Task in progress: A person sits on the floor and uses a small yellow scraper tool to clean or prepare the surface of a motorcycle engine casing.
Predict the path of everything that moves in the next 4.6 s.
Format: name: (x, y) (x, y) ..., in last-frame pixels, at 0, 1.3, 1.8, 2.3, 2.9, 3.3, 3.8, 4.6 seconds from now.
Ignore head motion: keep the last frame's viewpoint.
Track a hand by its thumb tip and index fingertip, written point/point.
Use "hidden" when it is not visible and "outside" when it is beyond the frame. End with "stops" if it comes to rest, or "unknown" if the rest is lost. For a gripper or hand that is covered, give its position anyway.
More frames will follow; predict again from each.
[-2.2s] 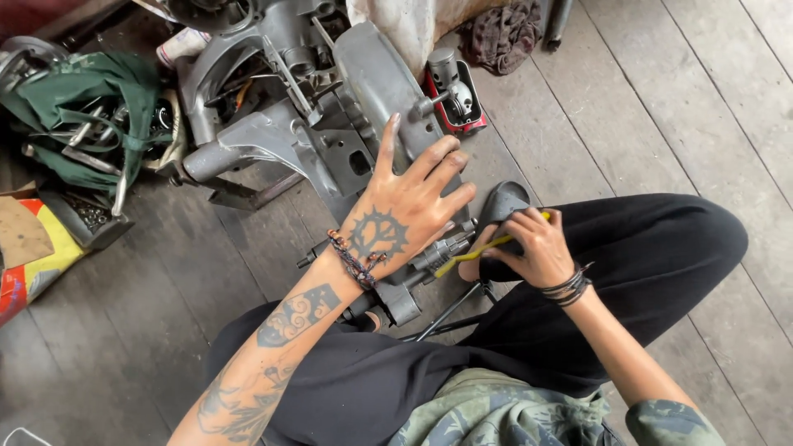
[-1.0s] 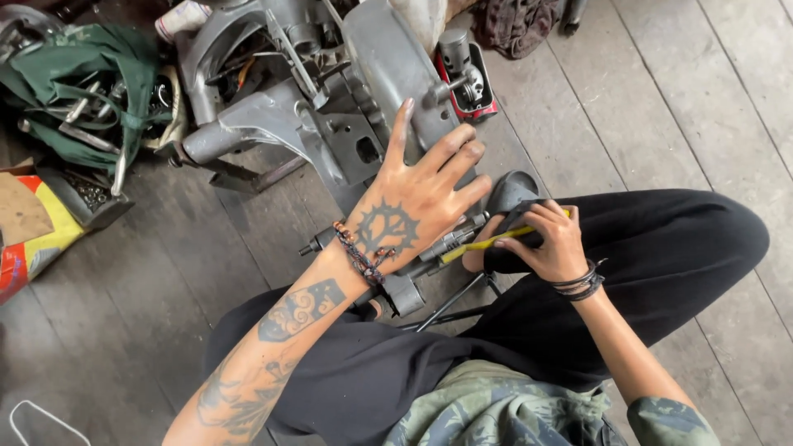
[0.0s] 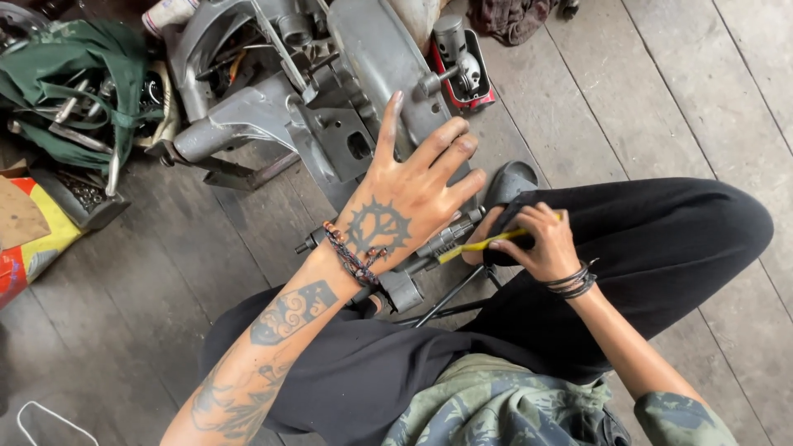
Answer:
yellow-handled wire brush: (499, 238) (500, 240) (505, 231) (520, 228) (483, 218) (466, 223) (488, 200) (525, 196)
right hand: (493, 247)/(512, 236) (491, 248)/(514, 235) (494, 242)/(516, 227) (511, 236)/(538, 226) (488, 223)/(504, 210) (478, 221)/(486, 203) (487, 209)/(500, 185) (495, 208)/(523, 197)

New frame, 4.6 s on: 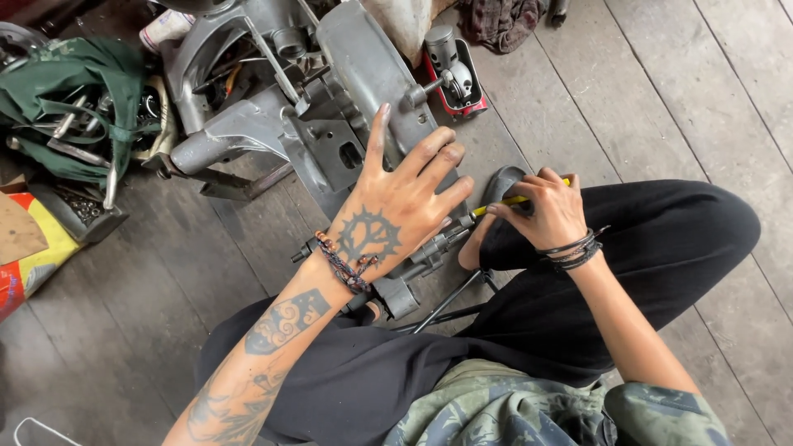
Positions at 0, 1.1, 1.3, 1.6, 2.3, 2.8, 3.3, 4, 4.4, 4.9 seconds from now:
yellow-handled wire brush: (514, 199) (471, 265) (476, 267) (470, 270) (470, 266) (470, 263) (470, 260) (435, 292) (440, 307) (463, 297)
left hand: (443, 197)/(454, 176) (458, 195)/(460, 188) (456, 191)/(457, 187) (458, 189)/(462, 185) (453, 190)/(458, 182) (452, 187)/(458, 180) (454, 188)/(458, 176) (451, 201)/(466, 167) (454, 186)/(465, 170) (426, 185)/(471, 171)
right hand: (485, 213)/(513, 201) (464, 268)/(477, 265) (477, 268)/(484, 270) (472, 274)/(474, 278) (472, 271)/(477, 275) (471, 270)/(478, 275) (475, 268)/(480, 274) (431, 289)/(428, 300) (442, 271)/(430, 293) (467, 307)/(462, 302)

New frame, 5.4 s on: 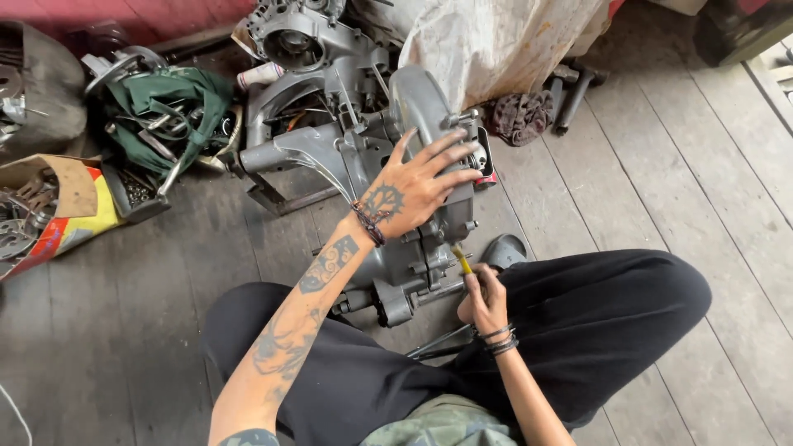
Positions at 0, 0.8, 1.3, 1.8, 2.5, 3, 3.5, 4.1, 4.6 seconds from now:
yellow-handled wire brush: (470, 274) (420, 265) (426, 265) (430, 265) (438, 265) (423, 269) (418, 258) (418, 259) (420, 266)
left hand: (450, 182)/(478, 171) (415, 252)/(406, 225) (425, 232)/(419, 212) (433, 235)/(428, 215) (438, 235)/(432, 217) (431, 236)/(427, 225) (422, 223)/(429, 226) (417, 227)/(425, 225) (422, 233)/(422, 219)
right hand: (468, 274)/(464, 269) (450, 290)/(443, 268) (470, 225)/(473, 214) (457, 219)/(456, 219) (461, 218)/(462, 216) (452, 215)/(455, 211) (450, 209)/(451, 206) stops

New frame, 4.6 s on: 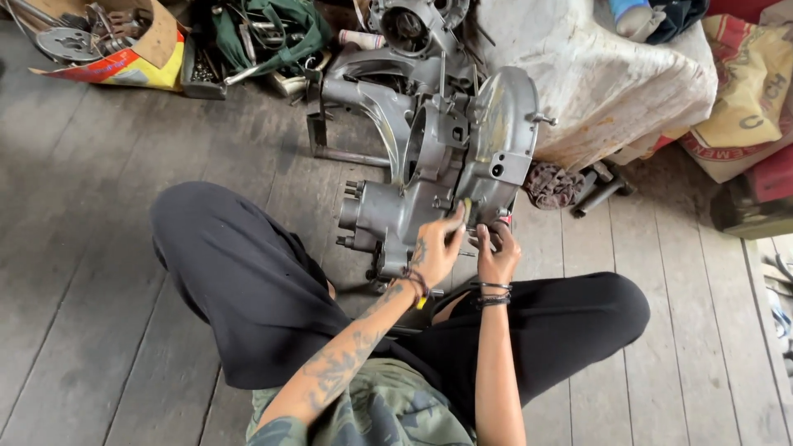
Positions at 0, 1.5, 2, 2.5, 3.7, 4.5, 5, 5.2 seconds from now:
yellow-handled wire brush: (444, 253) (454, 249) (464, 129) (465, 97) (463, 100) (478, 69) (475, 61) (475, 58)
left hand: (461, 225)/(466, 215) (484, 226)/(490, 207) (503, 133)/(507, 132) (500, 109)/(504, 112) (492, 107)/(516, 109) (505, 82)/(526, 85) (504, 76)/(515, 76) (509, 69)/(516, 75)
right hand: (485, 225)/(485, 228) (482, 234)/(487, 226) (477, 228)/(481, 225) (535, 227)/(543, 201) (480, 210)/(493, 204) (487, 199)/(500, 210) (484, 196)/(500, 210) (487, 191)/(495, 203)

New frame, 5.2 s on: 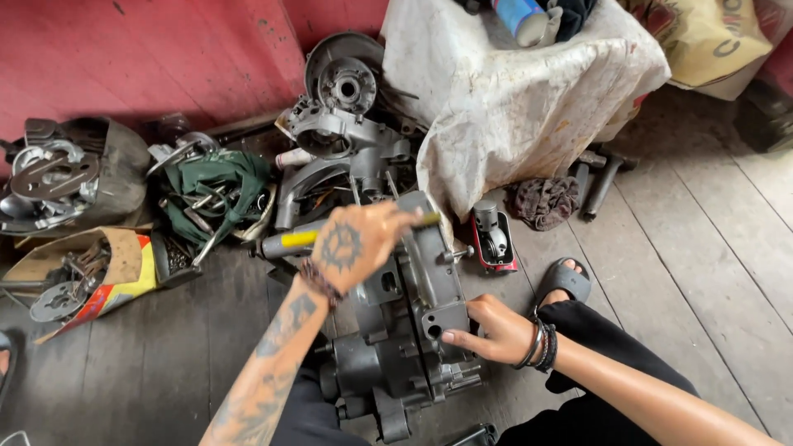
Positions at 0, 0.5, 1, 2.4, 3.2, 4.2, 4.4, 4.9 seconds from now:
yellow-handled wire brush: (361, 230) (375, 230) (363, 210) (365, 190) (363, 221) (351, 226) (362, 233) (348, 198)
left hand: (400, 222)/(413, 220) (418, 229)/(428, 223) (402, 209)/(411, 199) (401, 186)/(412, 178) (401, 224)/(415, 211) (391, 215)/(399, 201) (399, 226)/(411, 221) (383, 194)/(399, 187)
right hand: (446, 337)/(464, 333) (443, 334)/(464, 330) (443, 332)/(465, 327) (444, 308)/(463, 305) (445, 310)/(456, 301) (445, 313)/(463, 309) (439, 314)/(457, 305) (438, 315)/(457, 309)

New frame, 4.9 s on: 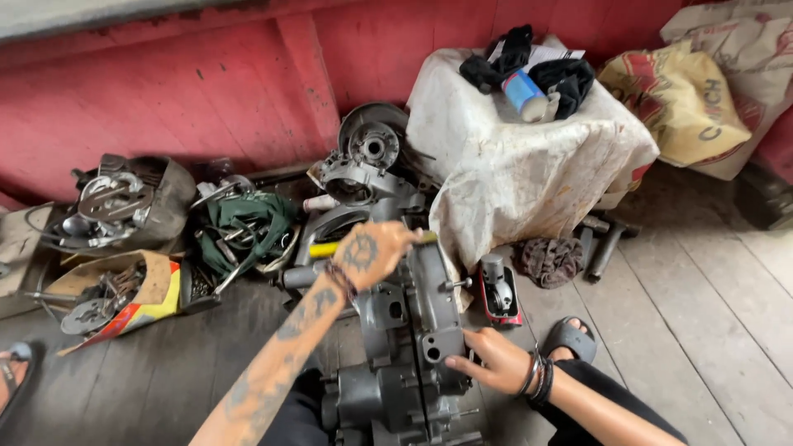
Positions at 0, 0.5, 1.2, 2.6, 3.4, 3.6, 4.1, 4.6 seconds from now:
yellow-handled wire brush: (373, 244) (375, 231) (371, 270) (381, 321) (406, 341) (411, 370) (414, 344) (416, 382)
left hand: (404, 242)/(419, 237) (404, 234)/(413, 224) (404, 266)/(415, 254) (410, 314)/(435, 298) (408, 313)/(403, 280) (415, 337)/(415, 303) (417, 312)/(413, 283) (418, 350)/(416, 315)
right hand: (449, 360)/(468, 356) (456, 359)/(476, 355) (452, 361)/(476, 358) (452, 366)/(465, 362) (455, 362)/(473, 361) (461, 364)/(469, 363) (473, 352)/(465, 336) (477, 342)/(482, 318)

